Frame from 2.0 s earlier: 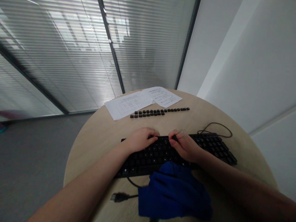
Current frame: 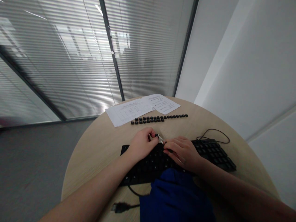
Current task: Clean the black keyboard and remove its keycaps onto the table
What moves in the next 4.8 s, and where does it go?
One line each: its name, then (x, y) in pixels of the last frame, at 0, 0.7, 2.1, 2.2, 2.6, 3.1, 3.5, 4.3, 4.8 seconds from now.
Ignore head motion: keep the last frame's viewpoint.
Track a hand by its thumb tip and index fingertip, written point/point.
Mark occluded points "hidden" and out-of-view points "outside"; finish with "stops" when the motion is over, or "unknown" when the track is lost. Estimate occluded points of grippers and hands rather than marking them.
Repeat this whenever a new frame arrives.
wire keycap puller with black handle: (169, 149) hidden hidden hidden hidden hidden hidden (185, 135) (185, 140)
black keycap: (157, 136) (159, 135) (166, 121) stops
left hand: (156, 139)/(154, 140) (159, 137)/(157, 139) (160, 148)/(160, 145) (160, 149)/(160, 145) (160, 149)/(160, 145) (160, 149)/(160, 146) (161, 149)/(160, 146) (160, 148)/(161, 144) (158, 148)/(161, 144)
right hand: (166, 152)/(165, 151) (175, 139)/(171, 138) (168, 122)/(167, 120) (168, 122)/(167, 119) (167, 122)/(167, 120) (167, 122)/(165, 118) (167, 122)/(166, 119) (185, 126)/(182, 134) (185, 129)/(182, 139)

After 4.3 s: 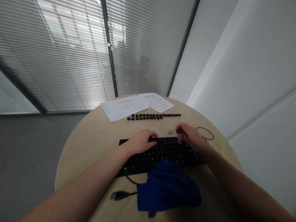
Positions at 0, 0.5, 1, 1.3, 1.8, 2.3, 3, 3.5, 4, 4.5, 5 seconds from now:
wire keycap puller with black handle: (179, 131) (179, 135) (176, 137) (176, 138) (174, 139) (173, 139) (176, 139) (176, 140) (172, 146) (168, 148) (169, 147)
black keycap: hidden hidden hidden hidden hidden hidden hidden (165, 140) (161, 135) (158, 136) (156, 135)
left hand: (156, 143)/(157, 140) (155, 143)/(157, 139) (154, 145)/(158, 142) (154, 145)/(157, 141) (154, 145)/(157, 141) (153, 145)/(157, 141) (154, 145)/(157, 141) (153, 145)/(157, 140) (160, 138)/(157, 139) (158, 139)/(155, 141) (155, 137)/(153, 138)
right hand: (180, 123)/(177, 131) (180, 126)/(177, 135) (177, 131)/(174, 138) (175, 131)/(173, 139) (172, 135)/(173, 143) (169, 141)/(170, 144) (173, 140)/(172, 144) (176, 139)/(175, 143) (169, 152)/(168, 152) (165, 156)/(167, 155) (164, 149)/(165, 148)

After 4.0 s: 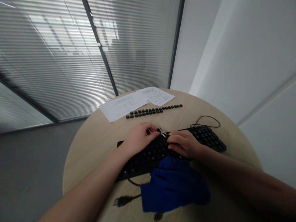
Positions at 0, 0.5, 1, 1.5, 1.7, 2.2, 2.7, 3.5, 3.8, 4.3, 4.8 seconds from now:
wire keycap puller with black handle: (171, 140) (168, 142) (168, 142) (172, 138) (182, 127) (177, 137) (178, 133) hidden hidden hidden (194, 114)
black keycap: (159, 130) (156, 131) (154, 130) (152, 128) (149, 123) (160, 133) (167, 130) (166, 111) stops
left hand: (158, 133)/(156, 134) (156, 135)/(154, 136) (154, 133)/(152, 134) (151, 129)/(149, 131) (150, 125)/(147, 127) (160, 136)/(156, 136) (159, 136)/(158, 136) (151, 140)/(152, 138) stops
right hand: (168, 147)/(168, 147) (165, 151)/(168, 150) (163, 144)/(164, 144) (168, 139)/(167, 139) (177, 127)/(176, 129) (173, 135)/(166, 132) (169, 134)/(168, 130) (167, 113)/(166, 110) (166, 113)/(165, 111) (165, 113)/(164, 111) (196, 101)/(183, 110)

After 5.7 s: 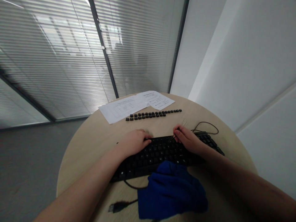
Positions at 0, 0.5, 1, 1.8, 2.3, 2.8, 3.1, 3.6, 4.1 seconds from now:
wire keycap puller with black handle: (177, 132) (177, 131) (176, 134) (178, 135) (180, 136) (174, 150) (172, 151) (172, 149) (179, 138)
black keycap: hidden hidden hidden hidden (167, 135) (161, 137) (159, 137) (157, 137) (158, 134)
left hand: (150, 141)/(152, 140) (150, 141)/(152, 140) (151, 140)/(152, 139) (150, 140)/(152, 139) (151, 141)/(151, 136) (160, 140)/(157, 141) (159, 140)/(156, 142) (156, 140)/(154, 142) (156, 136)/(153, 138)
right hand: (174, 131)/(174, 135) (173, 131)/(173, 136) (171, 138)/(172, 140) (173, 138)/(173, 140) (174, 138)/(174, 138) (168, 156)/(169, 154) (166, 157)/(168, 155) (166, 153)/(167, 150) (173, 140)/(175, 138)

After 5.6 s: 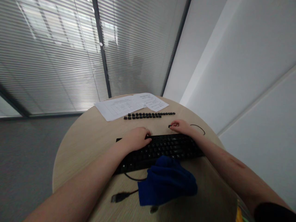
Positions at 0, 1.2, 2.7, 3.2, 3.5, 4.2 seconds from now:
black keycap: (170, 126) (163, 116) stops
right hand: (170, 128)/(171, 127) (163, 118)/(164, 118) (179, 123)/(175, 131) (177, 124)/(175, 133) (175, 128)/(174, 135) (171, 136)/(171, 139)

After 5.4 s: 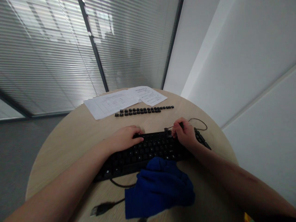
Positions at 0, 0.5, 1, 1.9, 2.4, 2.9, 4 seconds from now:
wire keycap puller with black handle: (179, 125) (165, 140) (162, 145) (173, 128) (170, 139) (182, 125) hidden
black keycap: (166, 130) (152, 130) (149, 133) (143, 127) (156, 135) (171, 121) (163, 111)
left hand: (142, 139)/(143, 137) (150, 132)/(148, 133) (149, 135)/(146, 136) (144, 129)/(140, 131) (155, 137)/(152, 140) (149, 140)/(151, 131) (141, 142)/(142, 139)
right hand: (174, 123)/(175, 127) (163, 149)/(162, 145) (158, 155)/(161, 151) (167, 130)/(168, 131) (163, 138)/(160, 134) (172, 124)/(171, 120) (164, 113)/(163, 110)

